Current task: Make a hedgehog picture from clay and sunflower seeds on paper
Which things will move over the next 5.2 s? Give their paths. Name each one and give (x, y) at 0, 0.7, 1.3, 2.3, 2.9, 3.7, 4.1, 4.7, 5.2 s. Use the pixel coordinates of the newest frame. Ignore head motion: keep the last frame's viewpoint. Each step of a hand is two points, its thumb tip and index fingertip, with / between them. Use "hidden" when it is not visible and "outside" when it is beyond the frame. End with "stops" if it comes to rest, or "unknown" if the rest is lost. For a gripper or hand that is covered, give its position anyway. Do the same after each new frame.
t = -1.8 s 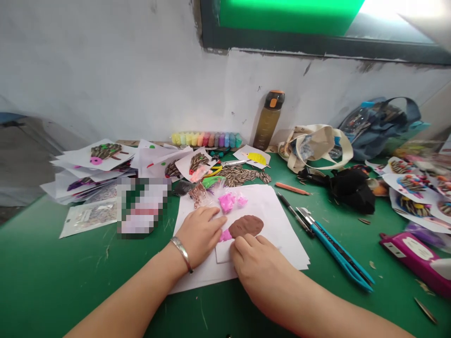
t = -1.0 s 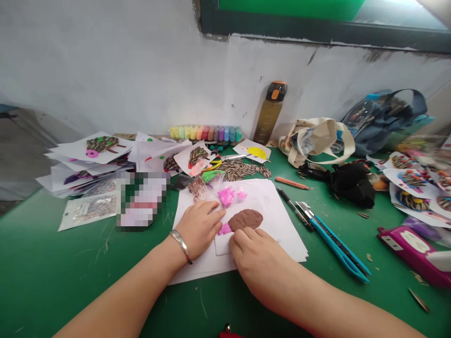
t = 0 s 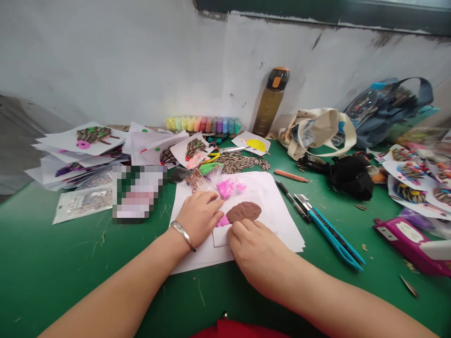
left hand: (221, 211)/(224, 206) (224, 210)/(225, 204) (225, 209)/(224, 203) (222, 212)/(225, 206) (221, 212)/(225, 205) (221, 212)/(225, 205) (221, 212)/(225, 206) (221, 212)/(223, 203) (214, 205)/(212, 193)
right hand: (243, 252)/(236, 248) (242, 251)/(235, 244) (242, 251)/(235, 245) (237, 235)/(233, 235) (238, 238)/(233, 239) (237, 241)/(229, 238) (238, 245)/(229, 243) stops

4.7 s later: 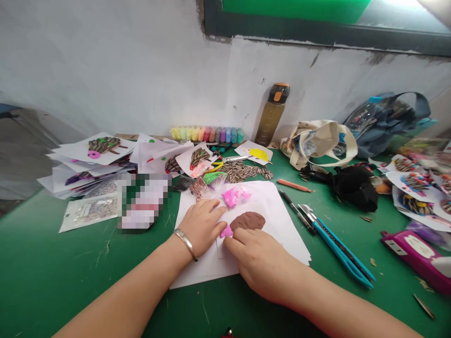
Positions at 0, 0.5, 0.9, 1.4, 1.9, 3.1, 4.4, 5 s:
clear bag of brown clay: (199, 189) (194, 185) (191, 181) stops
left hand: (225, 222)/(227, 212) (218, 215)/(216, 203) (223, 221)/(222, 207) (224, 222)/(225, 209) (226, 224)/(225, 209) (223, 220)/(227, 209) (218, 219)/(226, 208) (218, 219)/(225, 207)
right hand: (242, 256)/(233, 255) (242, 257)/(235, 257) (243, 258)/(235, 258) (246, 262)/(240, 264) (250, 253)/(244, 255) (247, 247)/(229, 235) (243, 247)/(229, 241) (251, 245)/(235, 245)

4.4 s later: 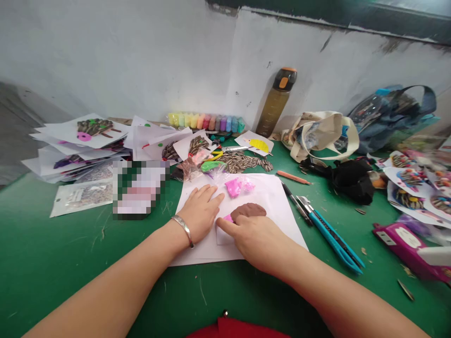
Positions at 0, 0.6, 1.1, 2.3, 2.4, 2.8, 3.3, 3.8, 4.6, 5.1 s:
right hand: (240, 234)/(226, 229) (249, 233)/(233, 233) (251, 225)/(231, 226) (257, 229)/(232, 226) (256, 229)/(234, 228) (254, 219)/(240, 223) (236, 221)/(236, 224) (225, 222)/(223, 228) (224, 225)/(225, 230) (233, 226)/(223, 227)

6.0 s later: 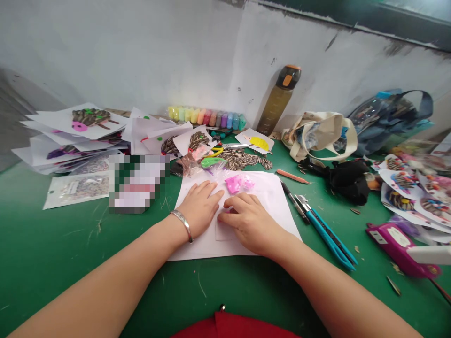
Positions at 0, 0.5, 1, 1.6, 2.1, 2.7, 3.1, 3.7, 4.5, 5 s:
bag of black clay: (175, 167) (175, 167) (175, 167) hidden hidden (184, 164) (176, 155) (232, 210) (231, 218) (230, 214)
clear bag of brown clay: (189, 164) (189, 164) (189, 164) (194, 166) (206, 161) (185, 169) stops
left hand: (216, 204)/(224, 196) (217, 204)/(224, 196) (216, 203)/(224, 195) (196, 174)/(193, 160) (202, 167)/(198, 160) (186, 168)/(182, 154) (184, 160)/(171, 143) (240, 208)/(238, 196) (242, 212)/(235, 216) (240, 201)/(231, 211)
right hand: (233, 220)/(221, 223) (235, 217)/(223, 220) (240, 213)/(223, 214) (257, 198)/(240, 192) (267, 192)/(252, 189) (264, 193)/(251, 195) (258, 197)/(246, 199) (239, 210)/(241, 223) (244, 208)/(247, 212) (250, 206)/(251, 218)

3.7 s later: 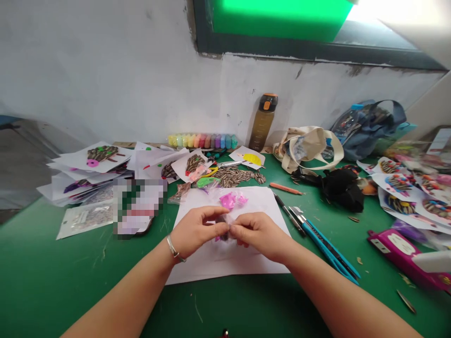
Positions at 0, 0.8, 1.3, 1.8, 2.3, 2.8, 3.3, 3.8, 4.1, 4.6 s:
bag of black clay: (223, 228) (221, 237) (218, 233) (216, 235) (217, 238) (214, 243) (218, 233) (216, 238) (218, 240) (223, 240)
left hand: (231, 226)/(231, 214) (232, 229)/(228, 234) (229, 220)/(223, 229) (231, 229)/(225, 233) (229, 235)/(225, 237) (228, 239)/(224, 242) (227, 227)/(227, 227) (229, 236)/(227, 230) (229, 240)/(227, 228) (235, 240)/(230, 232)
right hand: (231, 228)/(234, 240) (234, 226)/(239, 230) (238, 224)/(240, 235) (237, 234)/(245, 239) (240, 229)/(248, 236) (229, 245)/(233, 243) (234, 228)/(243, 236) (231, 237)/(235, 246) (228, 231)/(235, 246) (235, 238)/(238, 241)

